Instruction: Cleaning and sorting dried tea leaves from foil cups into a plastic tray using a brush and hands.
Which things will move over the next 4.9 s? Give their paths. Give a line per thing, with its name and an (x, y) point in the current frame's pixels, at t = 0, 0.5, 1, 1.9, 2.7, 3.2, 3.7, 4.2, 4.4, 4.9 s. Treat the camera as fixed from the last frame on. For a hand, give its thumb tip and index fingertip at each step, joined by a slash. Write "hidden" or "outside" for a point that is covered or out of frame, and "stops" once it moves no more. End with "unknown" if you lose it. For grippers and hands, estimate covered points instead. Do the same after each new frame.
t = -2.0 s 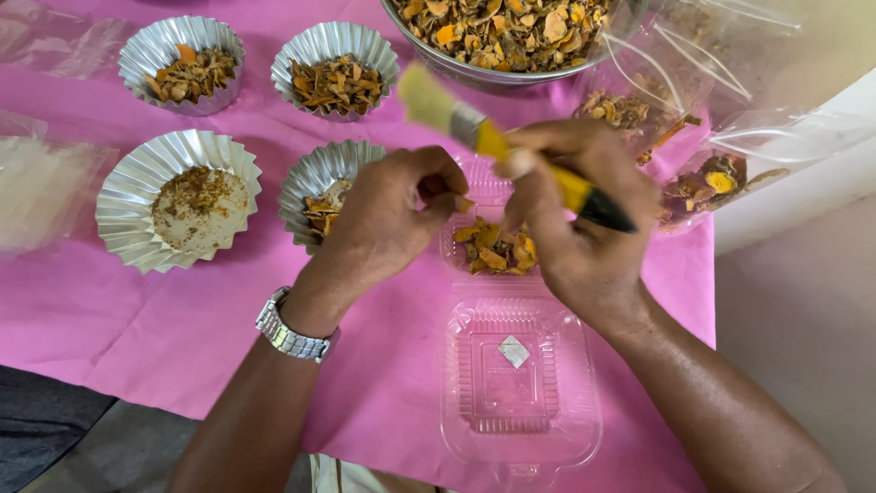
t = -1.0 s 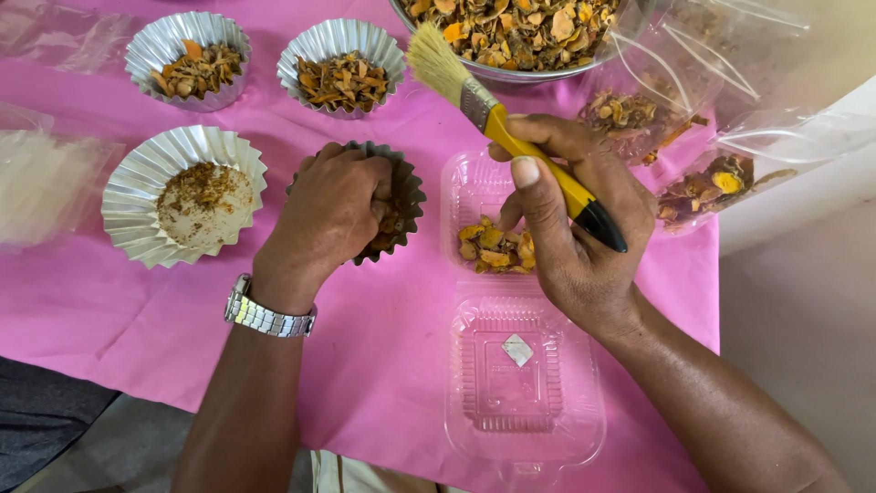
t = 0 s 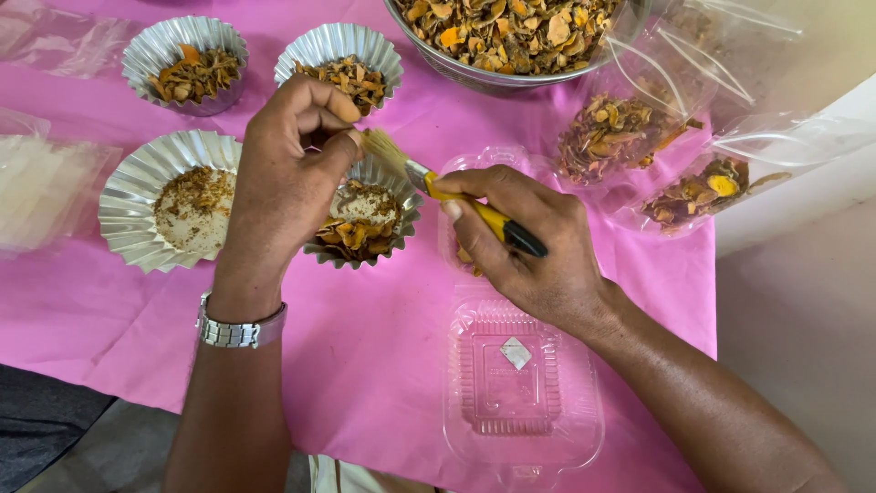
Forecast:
yellow-handled paintbrush: (446, 190) (452, 186) (477, 174) (531, 125) (508, 139) (446, 196) (445, 191) (458, 181) (470, 169) (501, 150)
oblong pale orange dried slice: hidden hidden hidden hidden (377, 204) (350, 164) (346, 164) (355, 143) (364, 139) (391, 147)
left hand: (357, 140)/(357, 119) (365, 139)/(359, 130) (351, 135)/(346, 114) (371, 231)/(373, 231) (364, 179)/(368, 189) (349, 133)/(349, 145) (346, 132)/(350, 143) (346, 129)/(349, 143) (350, 144)/(357, 137) (370, 154)/(379, 142)
right hand: (455, 210)/(441, 185) (468, 208)/(448, 179) (493, 195)/(479, 167) (549, 143)/(537, 125) (525, 157)/(512, 136) (460, 208)/(443, 187) (464, 216)/(448, 187) (471, 193)/(454, 173) (482, 186)/(470, 159) (518, 164)/(506, 144)

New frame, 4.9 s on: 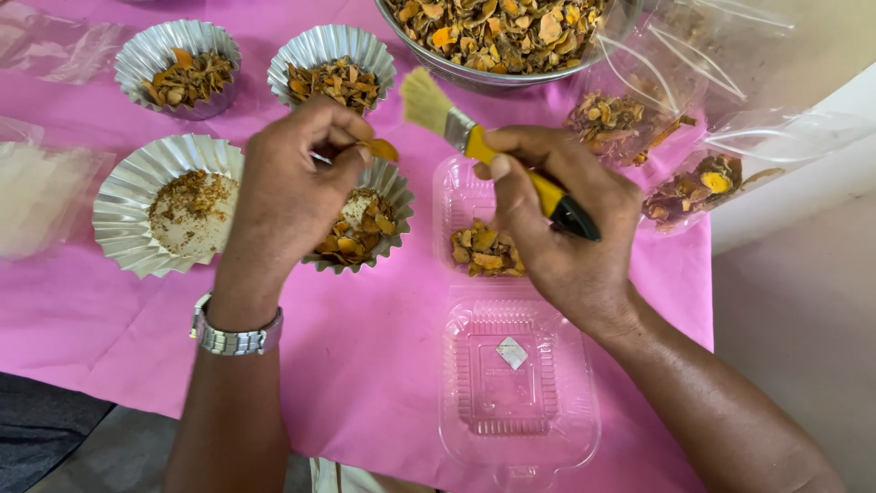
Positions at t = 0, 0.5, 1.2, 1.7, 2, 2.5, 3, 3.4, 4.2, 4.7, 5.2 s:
yellow-handled paintbrush: (491, 151) (529, 126) (501, 142) (456, 185) (457, 180) (454, 179) (528, 122) (521, 128) (458, 177) (452, 189) (524, 122)
oblong pale orange dried slice: (382, 149) (508, 246) stops
yellow-orange dried slice: hidden hidden (374, 202) (361, 153) (363, 149) (358, 143) (430, 180) hidden hidden hidden hidden
small orange dried piece: hidden hidden hidden hidden hidden hidden hidden hidden (367, 160) (360, 139) (452, 189)
left hand: (362, 156)/(370, 144) (411, 191)/(417, 179) (354, 191)/(377, 211) (338, 154)/(346, 144) (352, 151)/(360, 145) (348, 130)/(350, 142) (415, 169)/(421, 177) (367, 201)/(376, 226) (362, 158)/(374, 148) (355, 139)/(353, 122) (436, 183)/(445, 183)
right hand: (508, 165)/(496, 145) (546, 131)/(534, 115) (512, 151)/(503, 134) (463, 192)/(450, 172) (463, 189)/(450, 170) (466, 201)/(453, 168) (550, 139)/(542, 119) (543, 134)/(529, 121) (470, 191)/(457, 162) (461, 200)/(446, 178) (545, 131)/(532, 118)

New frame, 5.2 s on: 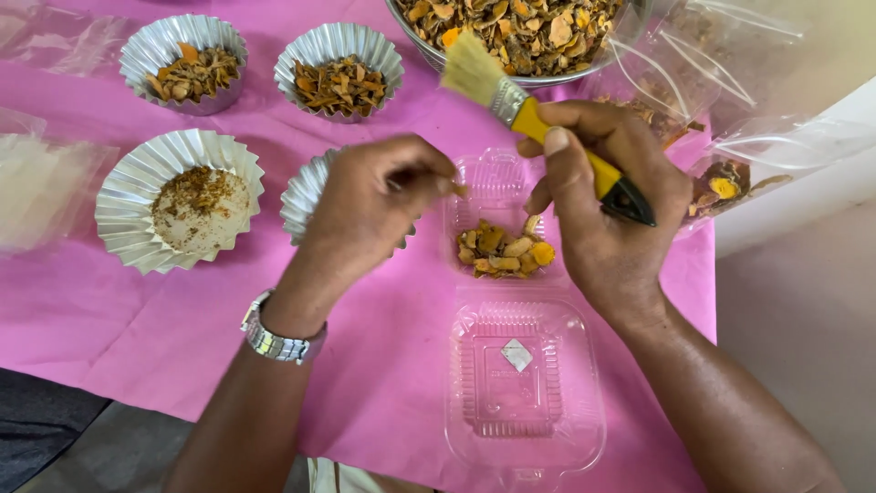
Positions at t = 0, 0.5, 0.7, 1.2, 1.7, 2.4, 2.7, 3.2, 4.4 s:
yellow-handled paintbrush: (539, 125) (520, 140) (511, 147) (475, 174) (443, 205) (461, 189) (523, 132) (521, 136) (449, 196)
round orange-brown dried slice: hidden hidden hidden (370, 177) (371, 166) (373, 148) (431, 174) hidden hidden
left hand: (445, 184)/(454, 184) (361, 213)/(372, 209) (344, 214)/(356, 220) (349, 163)/(366, 162) (346, 151)/(359, 147) (355, 133)/(360, 120) (412, 166)/(419, 160) (356, 234)/(354, 244) (343, 167)/(349, 167)
right hand: (561, 134)/(546, 121) (528, 150)/(520, 135) (520, 159)/(511, 139) (490, 188)/(474, 165) (448, 217)/(436, 193) (470, 197)/(454, 171) (540, 143)/(522, 127) (531, 148)/(519, 125) (456, 209)/(443, 187)

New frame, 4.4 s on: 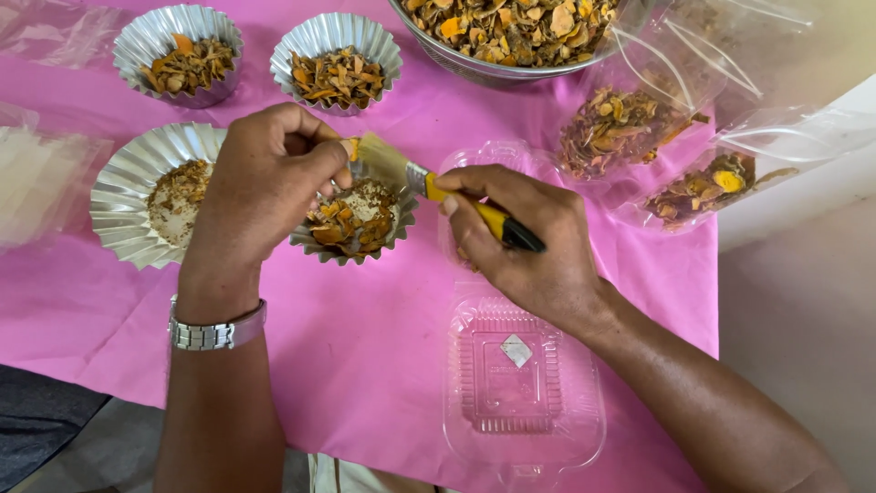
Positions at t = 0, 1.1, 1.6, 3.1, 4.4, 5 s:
yellow-handled paintbrush: (448, 190) (538, 113) (518, 127) (444, 197) (471, 167) (544, 114)
left hand: (339, 161)/(346, 160) (400, 174)/(410, 169) (300, 211)/(323, 215) (345, 141)/(362, 137) (361, 152)/(369, 145) (390, 181)/(400, 171)
right hand: (455, 203)/(441, 181) (560, 124)/(543, 108) (531, 138)/(521, 118) (451, 212)/(438, 189) (481, 178)/(470, 152) (561, 123)/(546, 106)

